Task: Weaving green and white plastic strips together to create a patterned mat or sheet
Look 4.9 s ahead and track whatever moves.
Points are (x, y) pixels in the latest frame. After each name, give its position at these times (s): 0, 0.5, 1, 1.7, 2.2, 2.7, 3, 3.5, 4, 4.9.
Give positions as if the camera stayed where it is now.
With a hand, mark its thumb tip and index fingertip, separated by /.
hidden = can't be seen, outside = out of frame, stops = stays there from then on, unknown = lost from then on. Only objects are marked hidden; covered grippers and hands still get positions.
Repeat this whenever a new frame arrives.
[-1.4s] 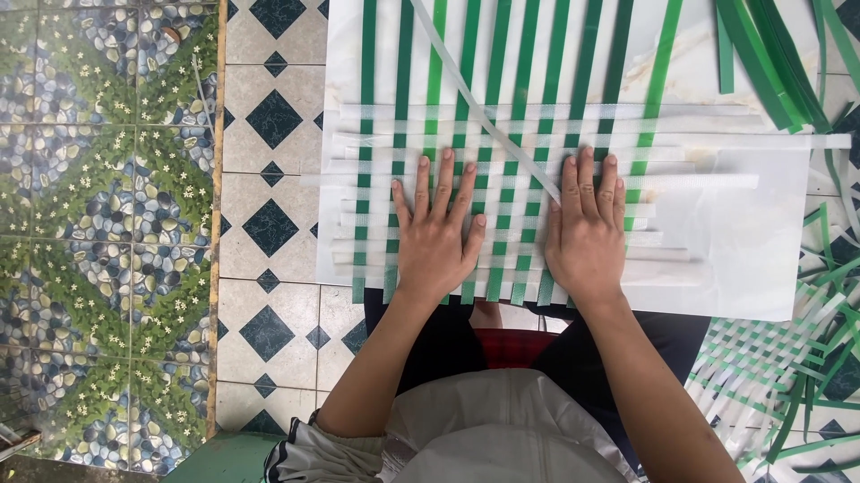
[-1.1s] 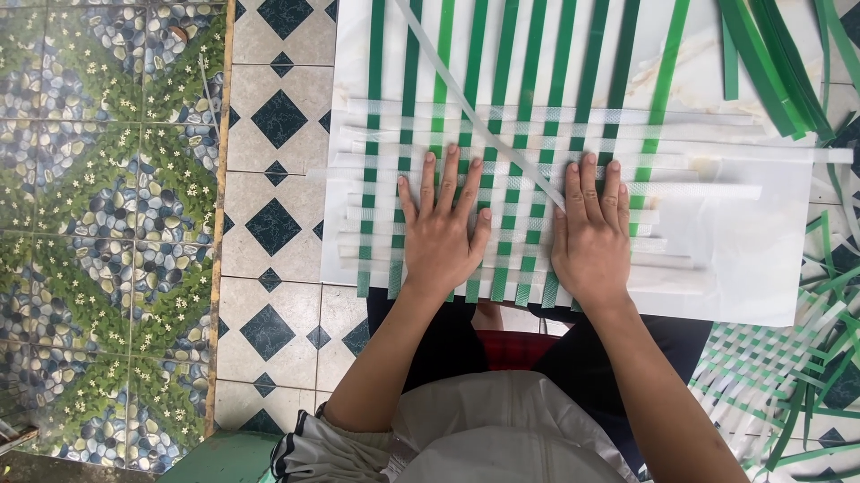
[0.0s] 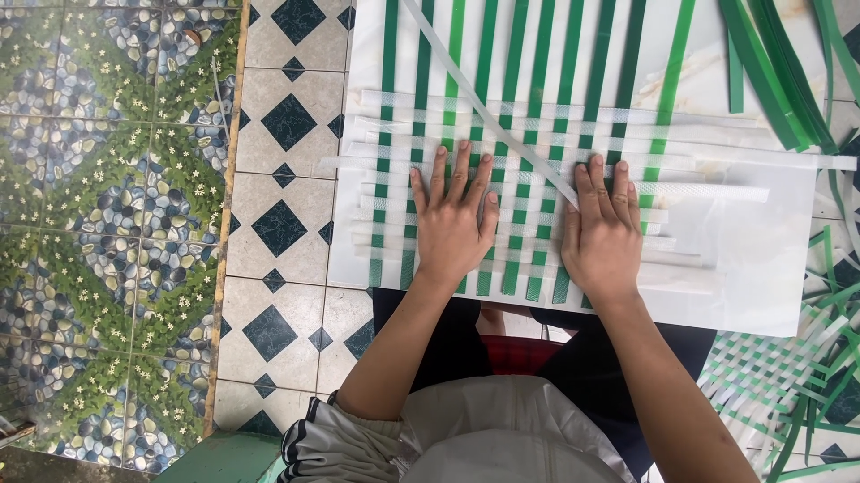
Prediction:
long white plastic strip: (486, 117) (500, 119) (508, 112) (505, 119) (501, 117) (505, 120) (518, 106) (572, 113) (533, 110) (518, 114)
left hand: (491, 194)/(493, 155) (490, 189)/(491, 155) (491, 190)/(493, 152) (490, 192)/(494, 155) (489, 191)/(494, 156) (489, 194)/(493, 158) (493, 196)/(492, 159) (498, 223)/(481, 169) (498, 219)/(479, 167) (497, 206)/(477, 166)
right hand: (572, 203)/(579, 165) (573, 200)/(579, 173) (574, 204)/(578, 175) (574, 206)/(577, 177) (574, 209)/(577, 179) (576, 206)/(577, 178) (590, 202)/(587, 178) (593, 207)/(594, 175) (589, 206)/(589, 174) (578, 209)/(580, 178)

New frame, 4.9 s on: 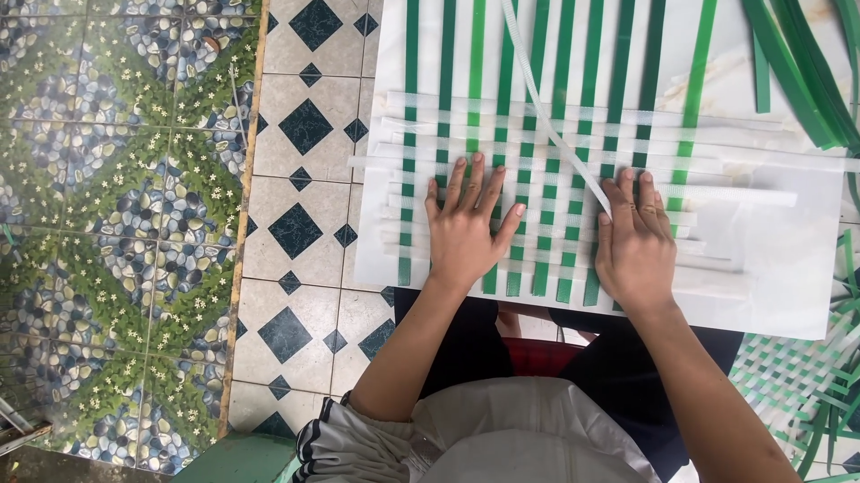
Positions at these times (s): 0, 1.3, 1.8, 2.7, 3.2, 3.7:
long white plastic strip: (544, 118) (541, 112) (543, 110) (530, 88) (527, 89) (531, 102)
dark green plastic strip: (410, 134) (437, 120) (430, 119) stops
left hand: (523, 208)/(504, 169) (413, 135)/(400, 121) (369, 199)/(378, 161) (414, 270)/(402, 264) (408, 266)/(399, 265) (392, 100)/(396, 109)

